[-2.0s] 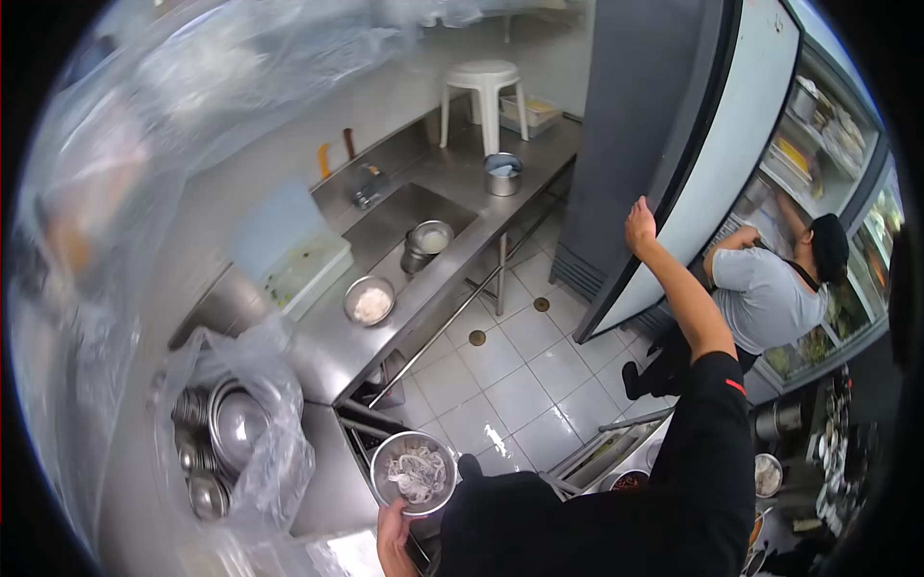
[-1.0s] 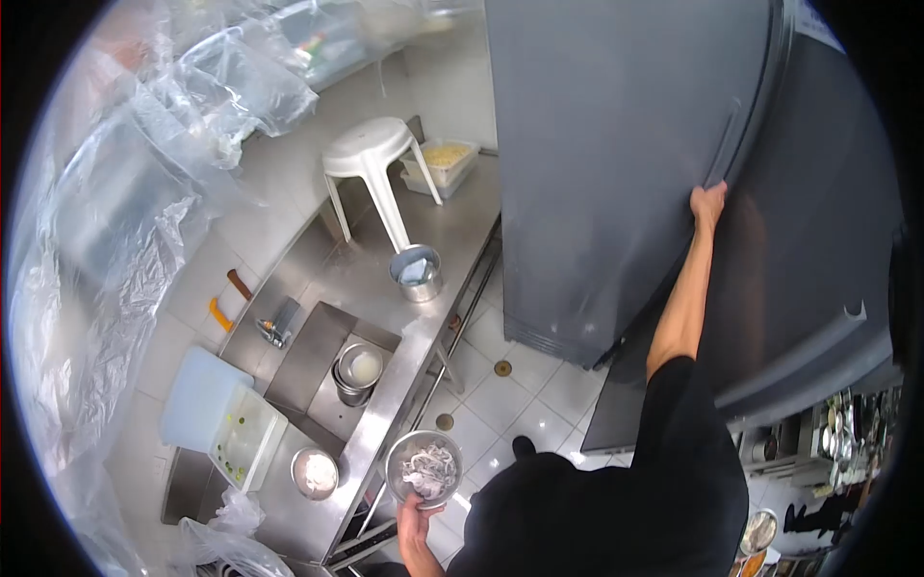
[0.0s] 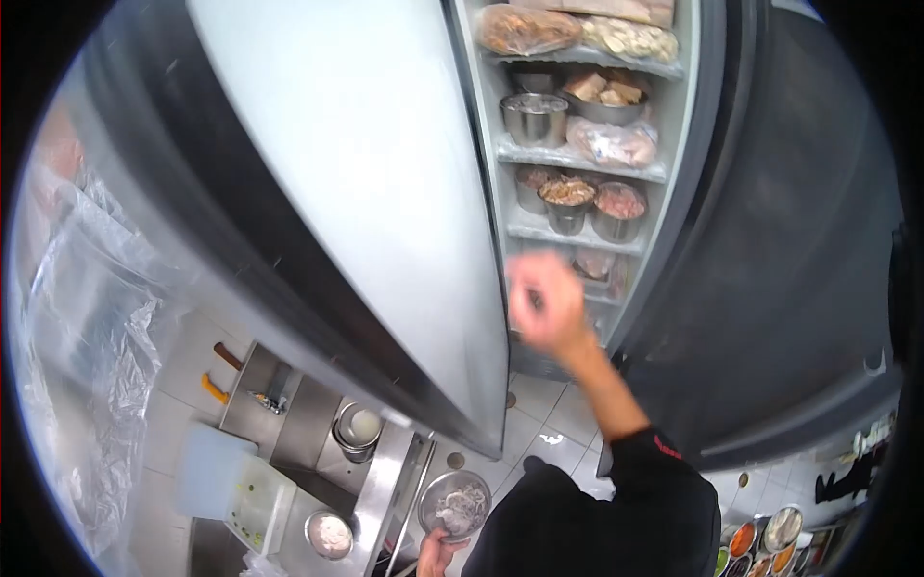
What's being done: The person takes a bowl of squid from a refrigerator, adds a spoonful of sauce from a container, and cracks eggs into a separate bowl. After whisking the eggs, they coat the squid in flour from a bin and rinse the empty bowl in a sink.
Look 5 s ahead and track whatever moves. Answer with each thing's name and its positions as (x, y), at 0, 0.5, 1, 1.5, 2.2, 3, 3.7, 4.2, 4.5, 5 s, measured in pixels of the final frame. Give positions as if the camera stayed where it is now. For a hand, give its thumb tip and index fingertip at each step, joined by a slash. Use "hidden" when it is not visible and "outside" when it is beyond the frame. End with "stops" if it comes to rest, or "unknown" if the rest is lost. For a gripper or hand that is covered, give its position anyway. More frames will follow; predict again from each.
steel bowl of squid: (453, 505) (482, 477) (501, 393) (499, 353) (433, 477) hidden hidden hidden hidden hidden
left hand: (444, 533)/(451, 522) (478, 488)/(481, 479) (486, 419)/(489, 407) (482, 376)/(476, 363) (434, 506)/(418, 484) unknown
right hand: (519, 287)/(519, 269) (522, 114)/(515, 110) (531, 90)/(528, 86) (540, 79)/(536, 74) (375, 472)/(366, 467) outside unknown

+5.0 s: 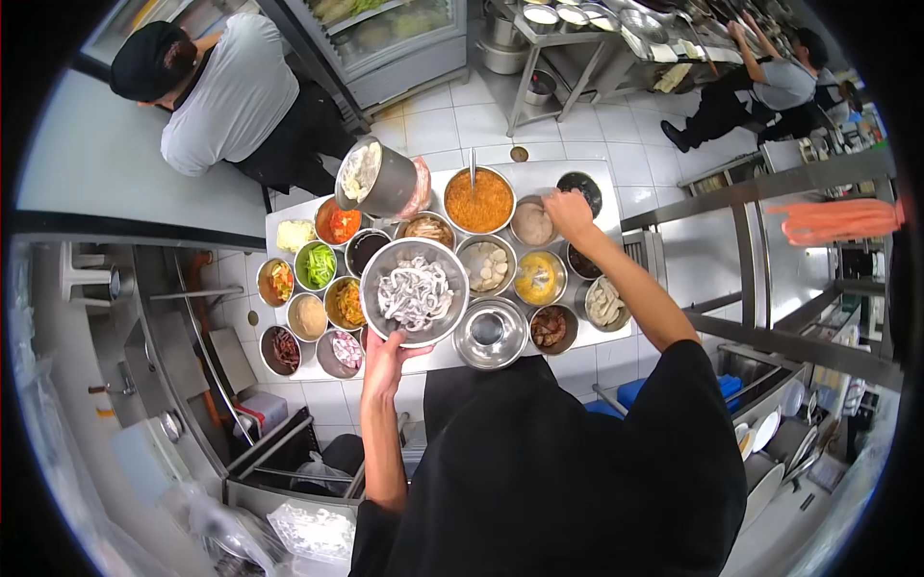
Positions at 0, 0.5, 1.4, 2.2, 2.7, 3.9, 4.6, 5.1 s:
steel bowl of squid: (414, 291) (459, 268) (475, 267) (492, 258) (503, 258) (756, 385) (808, 342) (835, 323)
small metal spoon: hidden (536, 217) (548, 203) (554, 215) (558, 215) hidden hidden hidden
left hand: (404, 333)/(395, 301) (448, 307)/(437, 277) (467, 301)/(457, 275) (484, 286)/(468, 260) (488, 287)/(481, 264) (744, 381)/(743, 381) (802, 337)/(800, 339) (830, 319)/(828, 322)
right hand: (552, 207)/(552, 207) (547, 213)/(549, 214) (563, 201)/(565, 202) (567, 211)/(565, 211) (571, 216)/(569, 217) (753, 386)/(767, 377) (802, 336)/(807, 333) (833, 321)/(837, 318)

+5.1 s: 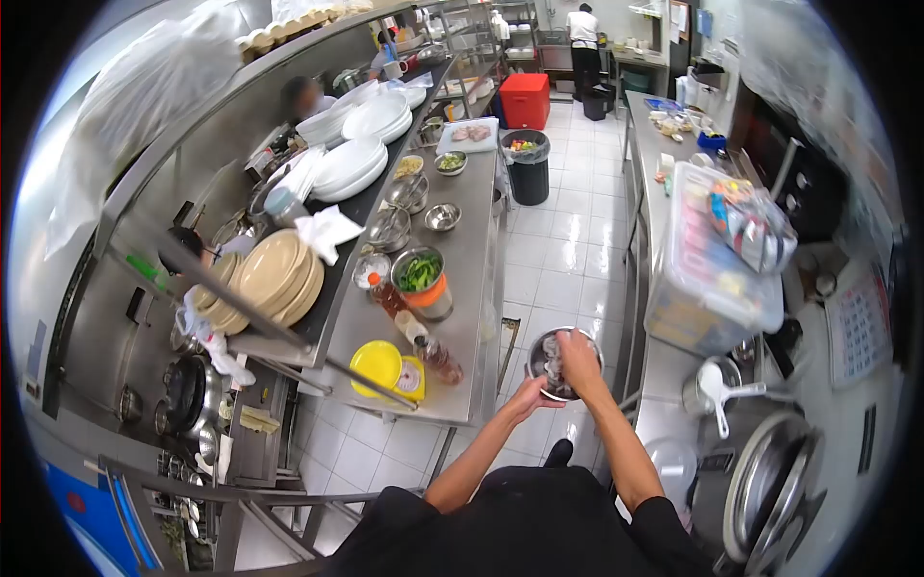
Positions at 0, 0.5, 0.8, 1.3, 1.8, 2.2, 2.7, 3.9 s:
steel bowl of squid: (564, 364) (522, 237) (543, 182) (527, 139) (486, 137) (465, 134) stops
white plate of fried rice: (409, 166) (409, 166) (409, 166) (409, 166) hidden hidden hidden (591, 93)
steel bowl of chopped vegetables: (450, 163) (450, 163) (450, 163) (450, 163) (450, 163) (450, 163) (446, 170) (388, 188)
left hand: (548, 381)/(559, 377) (514, 247)/(524, 248) (531, 190)/(536, 190) (513, 145)/(519, 148) (419, 170)/(420, 174) (407, 179)/(406, 180) (408, 151)/(406, 154) (585, 120)/(585, 122)
right hand: (562, 363)/(561, 341) (517, 237)/(515, 227) (531, 189)/(532, 173) (539, 133)/(540, 132) (497, 132)/(498, 136) (479, 135)/(483, 142) (459, 155)/(462, 161) (607, 170)/(603, 173)

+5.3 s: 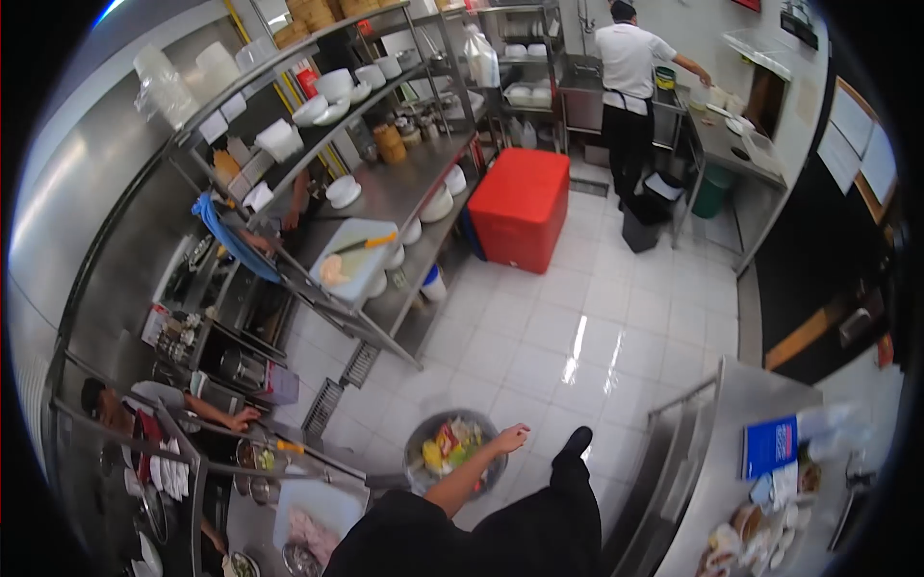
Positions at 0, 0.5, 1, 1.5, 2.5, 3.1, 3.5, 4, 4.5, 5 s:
white egg: hidden hidden hidden hidden hidden (547, 189) (553, 227) (559, 449) outside outside
white egg: hidden hidden hidden hidden hidden hidden (562, 239) (600, 417) outside outside
left hand: (523, 438)/(526, 434) (482, 377)/(484, 380) (496, 239)/(498, 243) (564, 192)/(563, 201) (646, 173)/(649, 180) (650, 239)/(651, 242) (553, 245)/(545, 248) (585, 446)/(571, 438) outside outside
right hand: (603, 520)/(602, 527) (646, 272)/(645, 276) (545, 145)/(545, 148) (455, 111)/(452, 110) (449, 113)/(448, 114) (546, 185)/(547, 191) (562, 229)/(547, 238) (562, 435)/(564, 462) outside outside

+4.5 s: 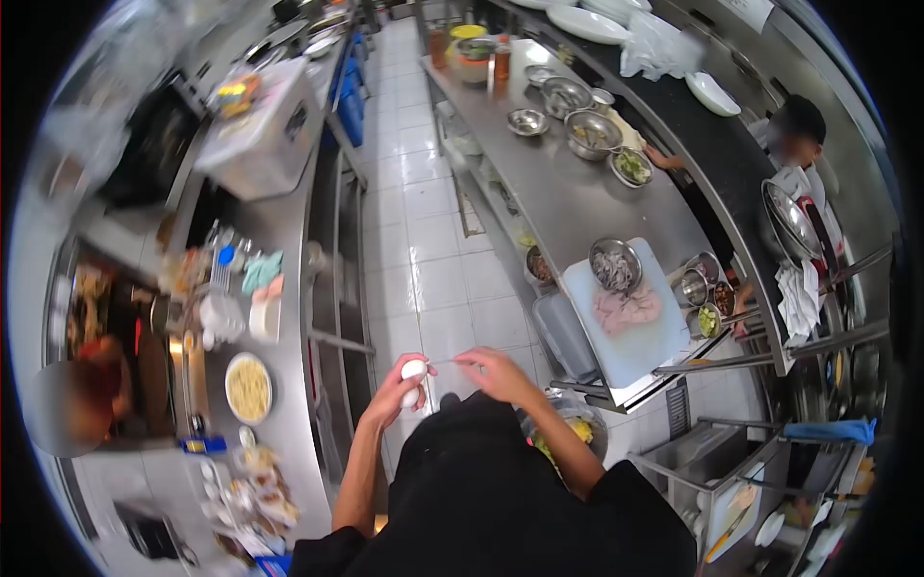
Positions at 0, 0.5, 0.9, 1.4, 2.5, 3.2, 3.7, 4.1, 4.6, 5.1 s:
white egg: (413, 371) (452, 177) (457, 124) (509, 153) (614, 192) hidden hidden hidden hidden hidden
white egg: (410, 397) (452, 193) (452, 133) hidden (595, 197) (571, 212) (587, 198) (592, 196) hidden hidden
small steel bowl: (527, 123) (527, 123) (530, 127) (547, 166) (604, 213) stops
left hand: (420, 375)/(426, 363) (454, 171)/(458, 174) (462, 119)/(465, 126) (514, 152)/(517, 159) (615, 182)/(614, 202) (588, 202)/(588, 212) (605, 189)/(605, 199) (609, 188)/(610, 197) (610, 195)/(610, 195) (612, 200)/(606, 206)
right hand: (467, 372)/(462, 363) (540, 138)/(541, 139) (527, 145)/(529, 147) (528, 175)/(530, 177) (614, 187)/(619, 184) (647, 246)/(654, 243) (647, 241)/(653, 241) (652, 231)/(656, 232) (638, 193)/(631, 191) (621, 194)/(625, 197)

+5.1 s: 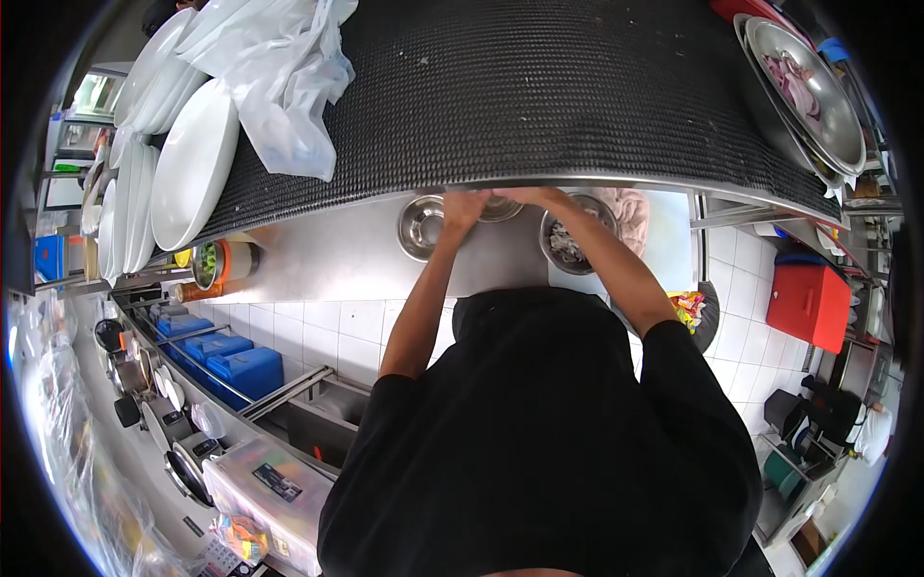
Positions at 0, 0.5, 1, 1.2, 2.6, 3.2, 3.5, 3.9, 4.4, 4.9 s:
white egg: hidden hidden (523, 221) (570, 237) hidden (484, 176) (482, 178) (483, 183) hidden hidden
left hand: (485, 186)/(486, 193) (485, 191)/(471, 181) (536, 192)/(541, 190) (570, 218)/(582, 208) (478, 231)/(472, 215) (483, 189)/(477, 171) (483, 189)/(475, 178) (485, 190)/(474, 185) (478, 184)/(472, 186) (493, 192)/(479, 173)
right hand: (493, 186)/(495, 176) (493, 174)/(497, 162) (667, 234)/(666, 214) (739, 308)/(743, 303) (526, 153)/(523, 137) (485, 182)/(480, 174) (482, 188)/(485, 180) (485, 189)/(490, 175) (494, 177)/(493, 163) (639, 202)/(638, 191)

